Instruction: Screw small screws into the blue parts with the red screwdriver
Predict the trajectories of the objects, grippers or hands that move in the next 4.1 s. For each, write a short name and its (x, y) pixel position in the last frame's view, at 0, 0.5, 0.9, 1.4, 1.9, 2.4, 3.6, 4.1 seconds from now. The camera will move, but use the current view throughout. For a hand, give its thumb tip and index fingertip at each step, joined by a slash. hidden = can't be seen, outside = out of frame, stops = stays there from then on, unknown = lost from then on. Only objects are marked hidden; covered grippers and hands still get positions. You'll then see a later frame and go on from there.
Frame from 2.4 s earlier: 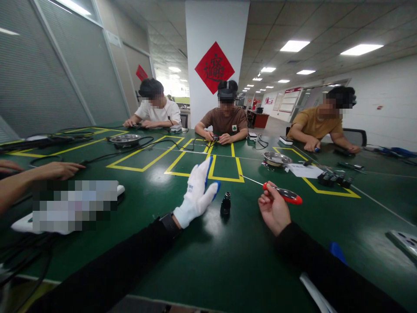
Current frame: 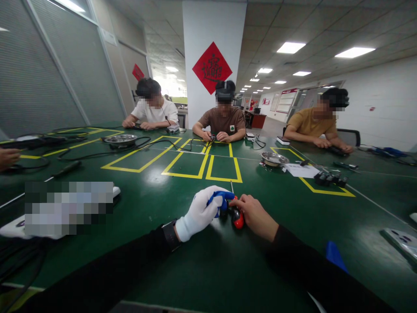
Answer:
small black plastic part: (223, 210) (224, 205) (225, 199) (225, 199) (225, 199) (225, 199) (223, 202) (223, 202)
left hand: (223, 196)/(229, 195) (231, 211)/(236, 207) (234, 217)/(235, 211) (234, 217)/(230, 213) (230, 216)/(230, 218) (228, 208)/(230, 214) (228, 215)/(232, 187) (227, 215)/(232, 188)
right hand: (242, 210)/(230, 207) (240, 214)/(233, 209) (240, 216)/(231, 210) (239, 216)/(224, 210) (235, 218)/(229, 215) (239, 210)/(233, 207) (230, 210)/(228, 210) (230, 210)/(228, 209)

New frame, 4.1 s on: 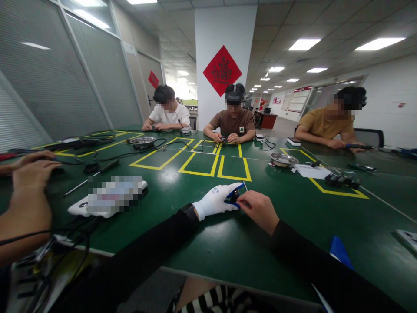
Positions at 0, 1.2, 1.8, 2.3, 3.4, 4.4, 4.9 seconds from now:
left hand: (238, 208)/(242, 185) (239, 207)/(240, 179) (233, 198)/(232, 175) (215, 176)/(219, 168) (211, 178)/(211, 173) (209, 182)/(203, 174) (209, 182)/(205, 174)
right hand: (240, 203)/(239, 203) (254, 188)/(250, 192) (253, 190)/(257, 200) (254, 188)/(259, 200) (259, 189)/(272, 196) (274, 185)/(281, 200) (269, 185)/(269, 196)

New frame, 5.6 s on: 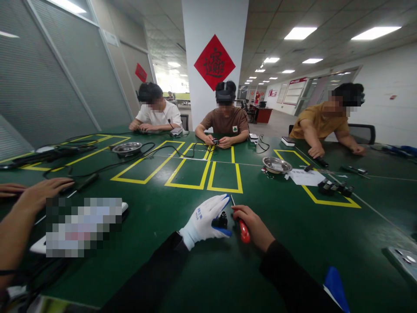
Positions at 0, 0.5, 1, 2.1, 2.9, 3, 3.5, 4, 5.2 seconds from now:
red and black screwdriver: (242, 224) (252, 215) (255, 215) (254, 212) (260, 210) (262, 210) (263, 209) (268, 217) (260, 226)
left hand: (227, 234)/(228, 200) (227, 231)/(228, 208) (227, 230)/(227, 208) (226, 227)/(225, 195) (229, 231)/(230, 209) (229, 230)/(229, 215) (226, 227)/(228, 208) (228, 229)/(228, 208) (228, 228)/(226, 213)
right hand: (239, 221)/(233, 222) (247, 213)/(244, 208) (248, 212)/(248, 205) (247, 208)/(247, 202) (249, 207)/(251, 197) (251, 207)/(252, 199) (254, 205)/(259, 194) (261, 212)/(257, 207) (248, 222)/(245, 216)

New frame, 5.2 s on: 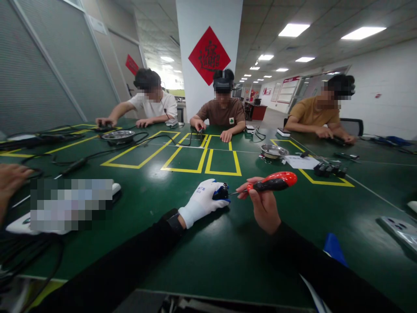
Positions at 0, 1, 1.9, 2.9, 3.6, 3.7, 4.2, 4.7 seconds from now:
red and black screwdriver: (265, 185) (264, 184) (259, 176) (258, 174) (262, 179) (264, 180) (265, 182) (261, 178)
right hand: (251, 189)/(248, 184) (248, 187)/(253, 180) (249, 184)/(246, 177) (253, 182)/(250, 173) (250, 185)/(252, 179) (249, 186)/(253, 181) (249, 184)/(254, 181) (250, 184)/(253, 175)

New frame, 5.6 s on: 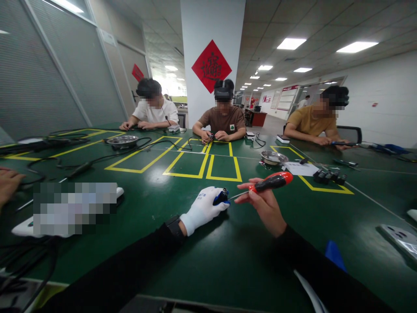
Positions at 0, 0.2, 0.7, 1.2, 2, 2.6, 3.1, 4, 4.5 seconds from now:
red and black screwdriver: (263, 186) (262, 185) (261, 186) (262, 196) (262, 195) (266, 194) (265, 190) (262, 184) (263, 186)
right hand: (252, 190)/(252, 182) (248, 192)/(248, 186) (249, 192)/(246, 184) (248, 198)/(248, 193) (247, 197)/(248, 191) (248, 192)/(256, 191) (247, 191)/(255, 189) (248, 191)/(251, 185) (250, 191)/(249, 185)

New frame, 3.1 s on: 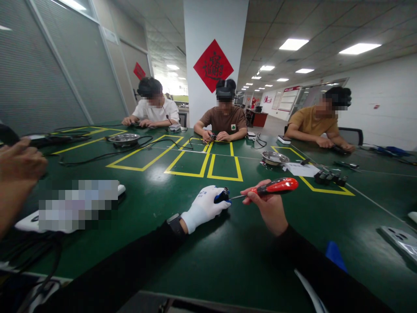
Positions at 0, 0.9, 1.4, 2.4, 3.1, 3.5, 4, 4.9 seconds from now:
red and black screwdriver: (266, 190) (263, 184) (264, 185) (267, 195) (264, 194) (270, 188) (258, 189) (242, 191)
left hand: (230, 202)/(227, 199) (230, 202)/(228, 199) (229, 203)/(227, 199) (226, 206)/(228, 182) (231, 208)/(228, 180) (202, 171)/(206, 167) (210, 179)/(207, 172) (211, 190)/(207, 173)
right hand: (249, 191)/(256, 188) (249, 190)/(252, 185) (252, 190)/(251, 184) (270, 181)/(265, 194) (272, 181)/(265, 186) (263, 183)/(264, 180) (257, 186)/(257, 189) (248, 190)/(246, 190)

